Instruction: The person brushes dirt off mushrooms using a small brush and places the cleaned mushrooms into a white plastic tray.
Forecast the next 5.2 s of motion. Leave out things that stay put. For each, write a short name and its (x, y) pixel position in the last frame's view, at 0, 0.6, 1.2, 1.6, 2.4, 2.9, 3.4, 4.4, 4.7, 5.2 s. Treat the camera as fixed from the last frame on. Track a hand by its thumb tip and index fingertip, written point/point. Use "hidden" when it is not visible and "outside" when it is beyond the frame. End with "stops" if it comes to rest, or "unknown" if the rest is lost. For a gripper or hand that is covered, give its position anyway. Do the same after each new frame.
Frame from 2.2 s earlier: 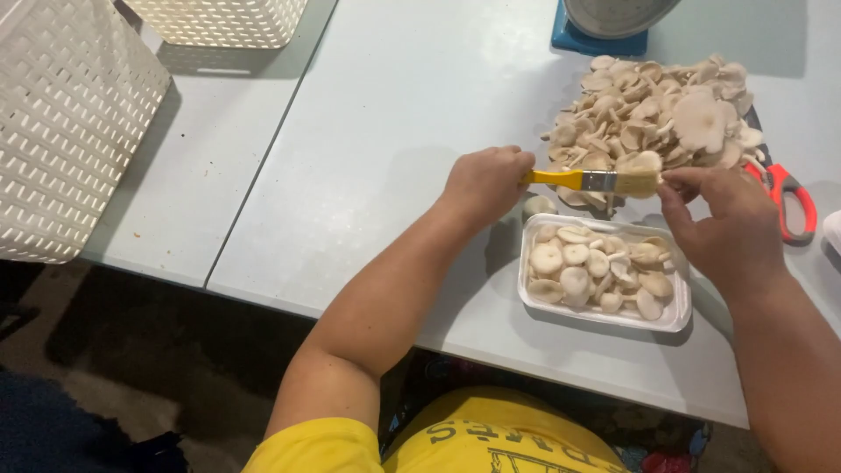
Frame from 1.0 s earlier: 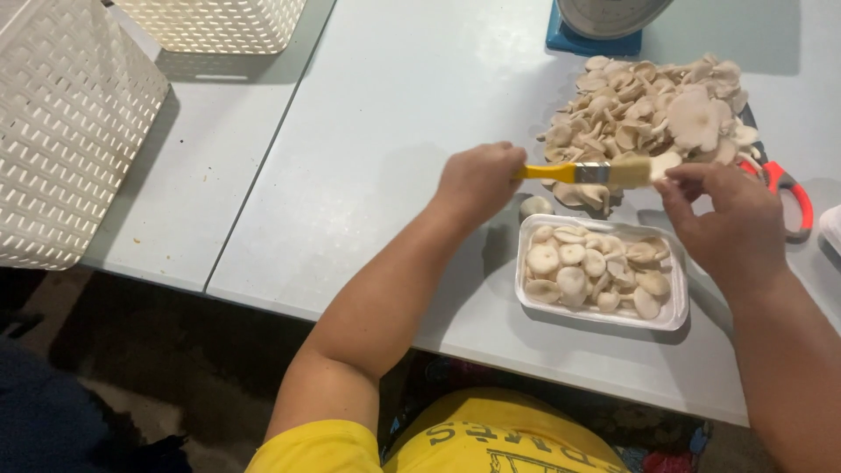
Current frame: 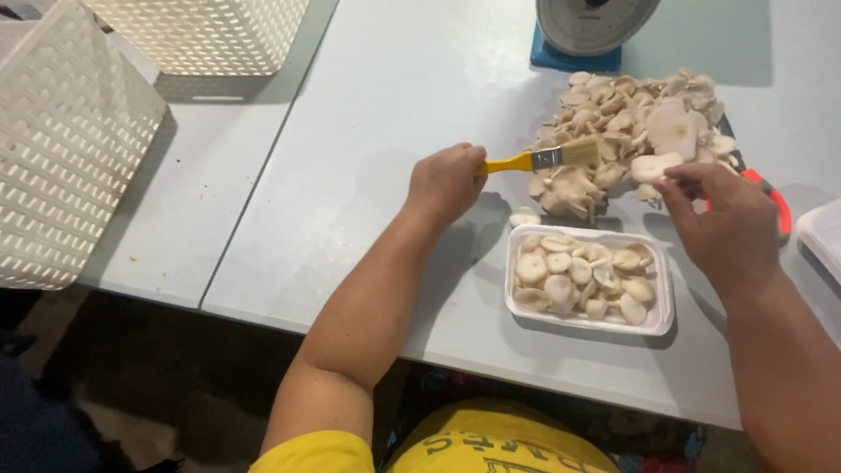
yellow-handled brush: (535, 160) (526, 172) (525, 171) (549, 190) (541, 181) (534, 174) (509, 160) (552, 192) (523, 167) (550, 191)
flat white oyster mushroom: (656, 167) (655, 166) (648, 168) (607, 180) (613, 189) (631, 186) (647, 172) (607, 186) (627, 182) (604, 189)
left hand: (476, 170)/(469, 176) (467, 178)/(462, 184) (464, 178)/(460, 186) (489, 191)/(484, 194) (481, 190)/(483, 189) (479, 181)/(471, 188) (454, 174)/(447, 179) (492, 195)/(492, 196) (467, 174)/(461, 183) (490, 192)/(488, 198)
right hand: (661, 182)/(674, 174) (660, 185)/(673, 176) (662, 184)/(667, 182) (622, 203)/(628, 192) (631, 199)/(634, 184) (649, 194)/(653, 180) (671, 185)/(674, 177) (625, 206)/(628, 193) (648, 194)/(653, 183) (626, 204)/(626, 194)

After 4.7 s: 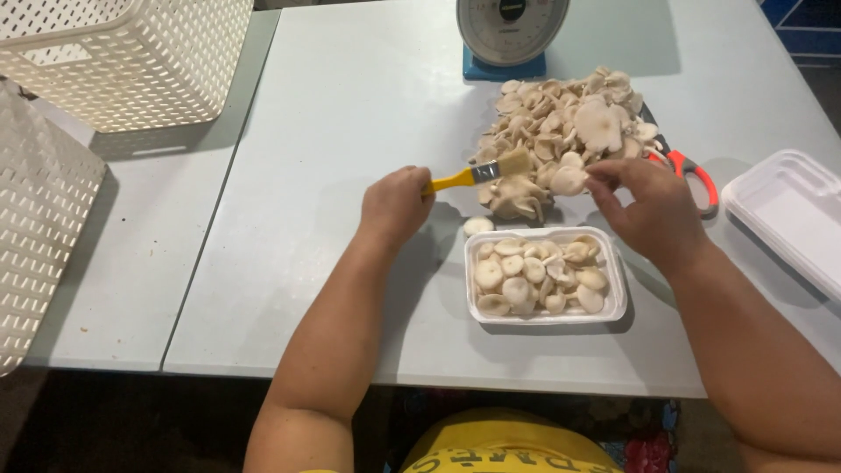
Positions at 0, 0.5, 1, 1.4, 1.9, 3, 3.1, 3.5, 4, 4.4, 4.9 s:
yellow-handled brush: (474, 175) (503, 194) (488, 184) (476, 176) (499, 194) (474, 176) (484, 184) (487, 185) (503, 197) (481, 181) (474, 178)
flat white oyster mushroom: (569, 176) (549, 185) (560, 188) (559, 185) (548, 197) (571, 177) (565, 180) (570, 174) (562, 178) (574, 172) (578, 169)
left hand: (422, 189)/(418, 199) (447, 202)/(446, 209) (437, 196)/(432, 202) (425, 199)/(423, 198) (443, 204)/(446, 206) (421, 193)/(417, 201) (432, 195)/(427, 203) (434, 201)/(433, 201) (447, 205)/(448, 206) (429, 195)/(423, 200) (424, 194)/(420, 196)
right hand: (589, 184)/(592, 173) (571, 196)/(569, 188) (578, 196)/(579, 185) (583, 190)/(583, 176) (567, 201)/(568, 190) (590, 183)/(594, 174) (583, 187)/(588, 180) (584, 185)/(589, 174) (572, 195)/(575, 185) (585, 186)/(594, 176) (591, 182)/(600, 172)

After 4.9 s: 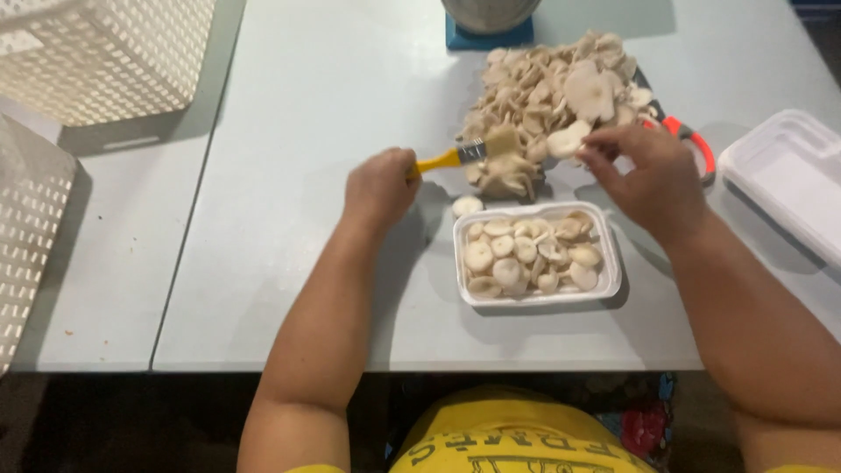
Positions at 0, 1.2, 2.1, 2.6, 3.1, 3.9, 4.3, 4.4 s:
yellow-handled brush: (460, 155) (463, 163) (452, 154) (454, 157) (457, 149) (467, 155) (480, 168) (486, 171)
flat white oyster mushroom: (568, 141) (486, 263) stops
small cupped oyster mushroom: hidden hidden hidden (541, 150) (574, 141) (560, 138) (540, 147) (534, 150)
left hand: (409, 174)/(405, 177) (415, 188)/(415, 187) (404, 185)/(397, 189) (408, 187)/(408, 186) (414, 180)/(413, 180) (419, 181)/(419, 183) (426, 187)/(430, 188) (430, 188)/(435, 188)
right hand: (581, 154)/(591, 143) (499, 267)/(501, 256) (569, 163)/(562, 150) (536, 154)/(549, 144) (577, 147)/(583, 111) (578, 137)/(567, 123) (554, 149)/(555, 137) (549, 154)/(547, 140)

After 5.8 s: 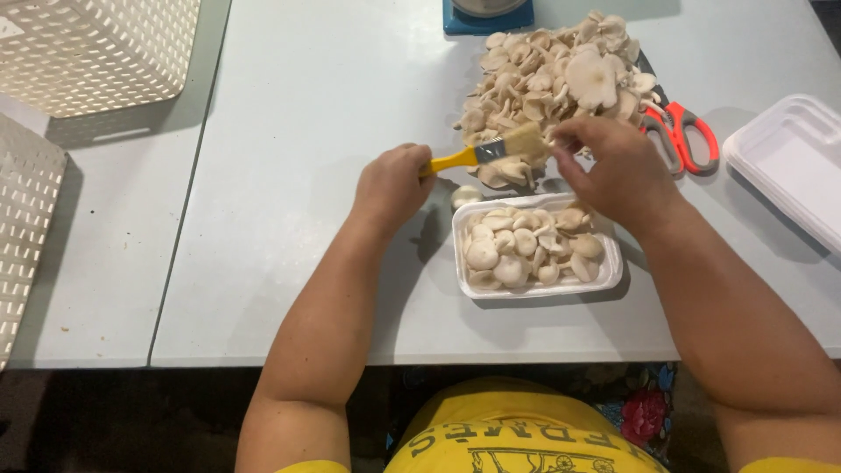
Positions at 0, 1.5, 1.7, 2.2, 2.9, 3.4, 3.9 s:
yellow-handled brush: (478, 154) (466, 145) (476, 154) (458, 141) (468, 152) (460, 148) (478, 155)
small cupped oyster mushroom: (540, 137) (550, 124) (543, 130) (550, 127) (541, 134) (554, 126) (546, 130)
left hand: (424, 177)/(423, 177) (412, 172)/(414, 171) (421, 177)/(422, 176) (407, 172)/(408, 169) (415, 177)/(415, 174) (408, 175)/(411, 174) (424, 179)/(423, 176)
right hand: (552, 152)/(553, 137) (567, 133)/(570, 121) (555, 141)/(562, 129) (561, 137)/(570, 127) (558, 147)/(557, 135) (568, 138)/(567, 126) (560, 143)/(558, 135)

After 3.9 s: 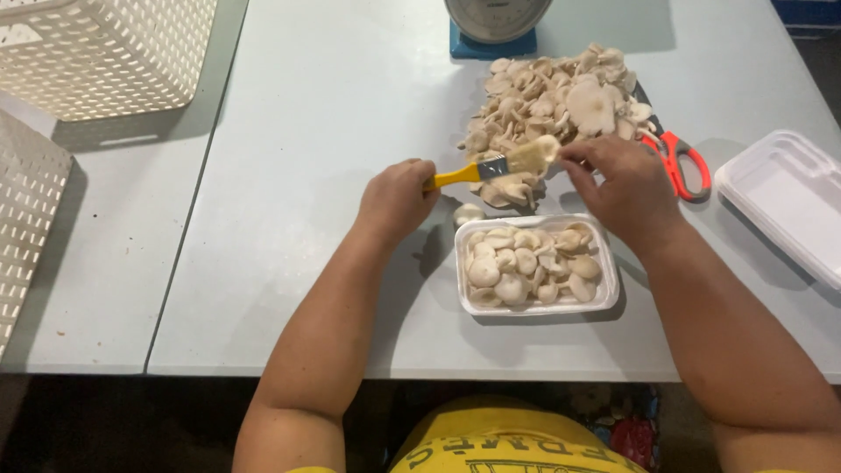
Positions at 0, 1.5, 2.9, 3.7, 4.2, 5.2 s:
yellow-handled brush: (481, 171) (459, 150) (482, 171) (488, 177) (488, 177) (453, 153)
small cupped oyster mushroom: (548, 148) (564, 133) (544, 154) (543, 161) (543, 163) (573, 139)
left hand: (427, 191)/(427, 189) (415, 184)/(411, 185) (432, 194)/(429, 193) (439, 197)/(437, 194) (439, 194)/(429, 198) (405, 182)/(399, 189)
right hand: (561, 162)/(560, 154) (576, 144)/(579, 135) (555, 163)/(559, 154) (546, 173)/(550, 166) (555, 171)/(552, 159) (592, 142)/(596, 132)

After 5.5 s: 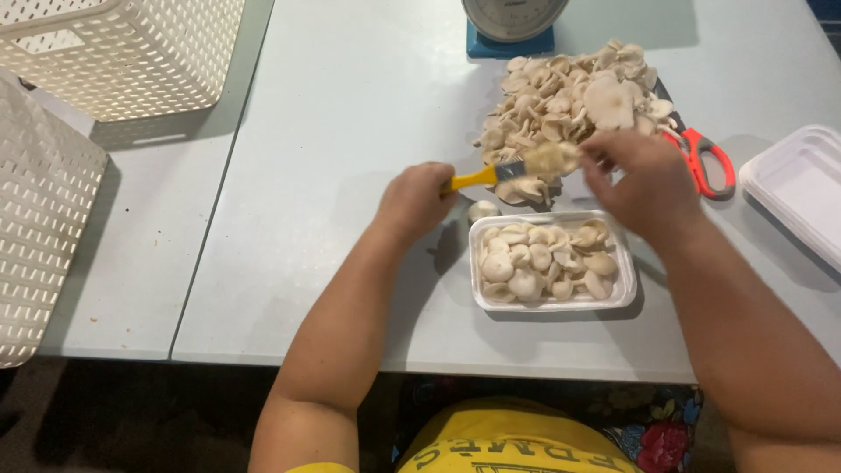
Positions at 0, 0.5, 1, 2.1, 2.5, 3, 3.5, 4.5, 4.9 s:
yellow-handled brush: (498, 173) (480, 162) (475, 158) (501, 176) (488, 165) (500, 174) (495, 175) (482, 165) (489, 167)
left hand: (448, 193)/(441, 198) (432, 185)/(424, 191) (427, 184)/(420, 190) (451, 195)/(443, 201) (440, 189)/(429, 193) (451, 197)/(457, 185) (447, 195)/(440, 200) (435, 189)/(429, 194) (441, 190)/(434, 195)
right hand: (583, 160)/(579, 150) (598, 149)/(599, 140) (595, 150)/(598, 139) (573, 167)/(572, 157) (582, 160)/(584, 150) (563, 177)/(564, 169) (572, 168)/(571, 158) (583, 164)/(581, 151) (578, 164)/(577, 153)

